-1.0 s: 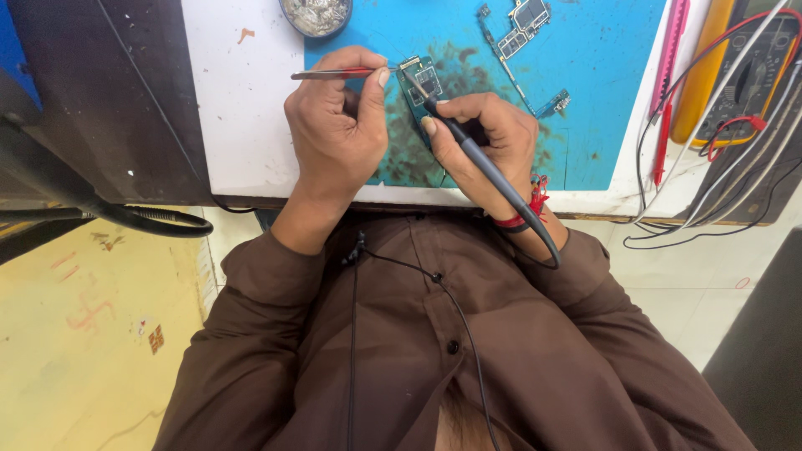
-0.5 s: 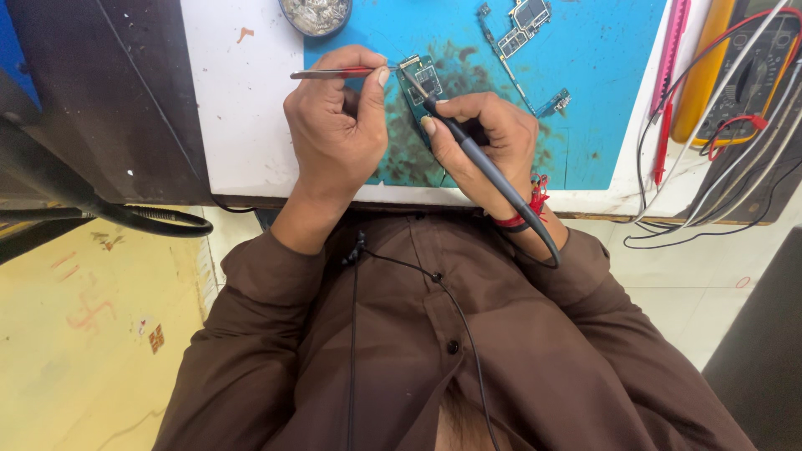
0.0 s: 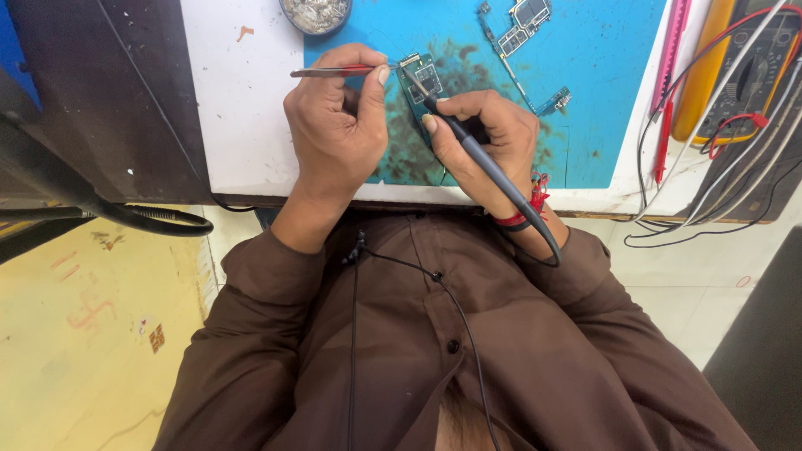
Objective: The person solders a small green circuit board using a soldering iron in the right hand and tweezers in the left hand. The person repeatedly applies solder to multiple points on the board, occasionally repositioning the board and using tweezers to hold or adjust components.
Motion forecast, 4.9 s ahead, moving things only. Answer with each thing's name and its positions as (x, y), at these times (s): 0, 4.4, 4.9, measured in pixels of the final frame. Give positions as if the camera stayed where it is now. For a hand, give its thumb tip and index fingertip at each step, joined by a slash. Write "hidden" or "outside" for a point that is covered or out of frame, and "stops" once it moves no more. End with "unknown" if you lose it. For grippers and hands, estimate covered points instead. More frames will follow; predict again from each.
red and silver tweezers: (341, 71) (339, 54) (343, 59)

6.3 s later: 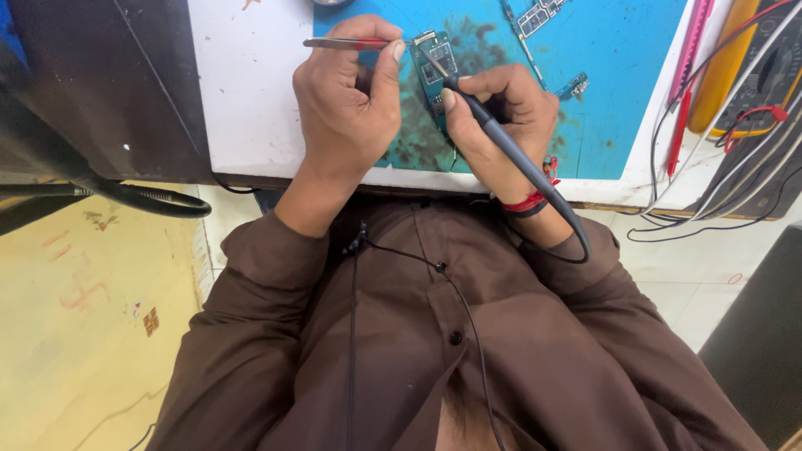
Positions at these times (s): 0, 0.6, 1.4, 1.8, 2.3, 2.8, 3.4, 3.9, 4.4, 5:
grey soldering iron: (496, 133) (492, 130) (492, 130) (493, 130) (499, 129) (500, 127) (499, 128) (496, 125) (491, 127) (481, 116)
red and silver tweezers: (353, 44) (355, 45) (356, 42) (356, 42) (357, 40) (352, 37) (344, 30) hidden hidden (339, 25)
left hand: (397, 43)/(392, 40) (398, 45)/(393, 41) (400, 43)/(394, 37) (400, 43)/(394, 37) (398, 42)/(394, 39) (398, 35)/(393, 32) (397, 30)/(391, 23) unknown
right hand: (450, 92)/(468, 86) (446, 91)/(463, 83) (446, 90)/(462, 81) (447, 90)/(462, 83) (457, 86)/(474, 79) (456, 84)/(474, 79) (457, 84)/(473, 81) (455, 81)/(471, 78) (449, 83)/(464, 78) (433, 118)/(478, 53)

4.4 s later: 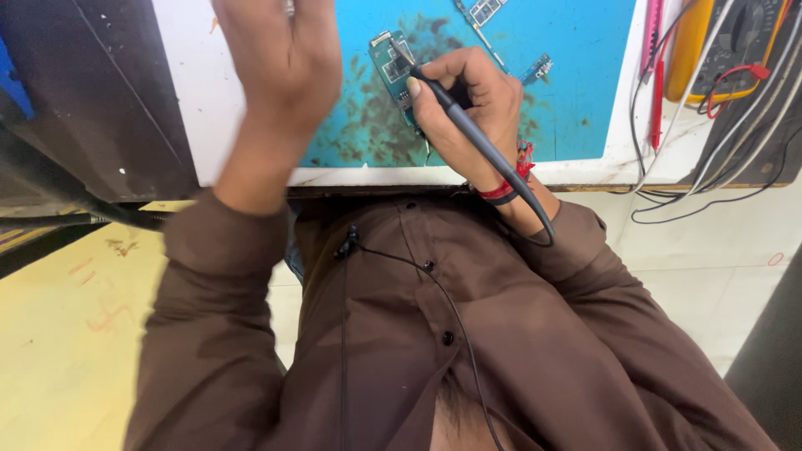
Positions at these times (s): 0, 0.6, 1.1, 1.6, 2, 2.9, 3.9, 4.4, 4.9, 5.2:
grey soldering iron: (461, 120) (447, 110) (483, 110) (494, 117) (482, 134) (467, 132) (458, 131) stops
red and silver tweezers: hidden (300, 34) (304, 69) (308, 100) (310, 123) (324, 78) (327, 73) stops
small green circuit board: (399, 78) (411, 70) (420, 68) (412, 76) stops
left hand: outside/(309, 2) (328, 30)/(336, 10) unknown
right hand: (416, 81)/(430, 75) (403, 116)/(435, 49) (437, 98)/(457, 59) (461, 97)/(477, 65) (440, 97)/(455, 87) (427, 104)/(442, 94) (415, 106)/(428, 88) stops

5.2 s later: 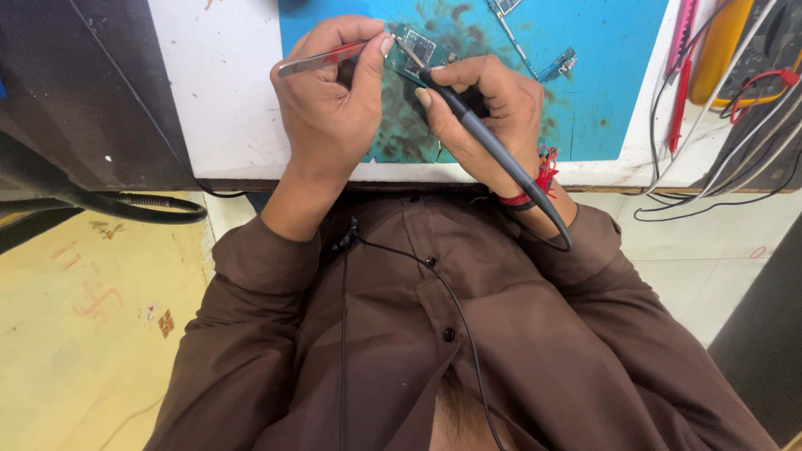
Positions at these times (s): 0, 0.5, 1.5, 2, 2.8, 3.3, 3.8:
grey soldering iron: (470, 120) (469, 122) (468, 121) (470, 119) (486, 117) (514, 96) (519, 98)
right hand: (425, 92)/(442, 75) (424, 93)/(441, 76) (423, 93)/(441, 78) (427, 90)/(443, 76) (441, 79)/(454, 61) (480, 65)/(484, 32) (487, 58)/(488, 29)

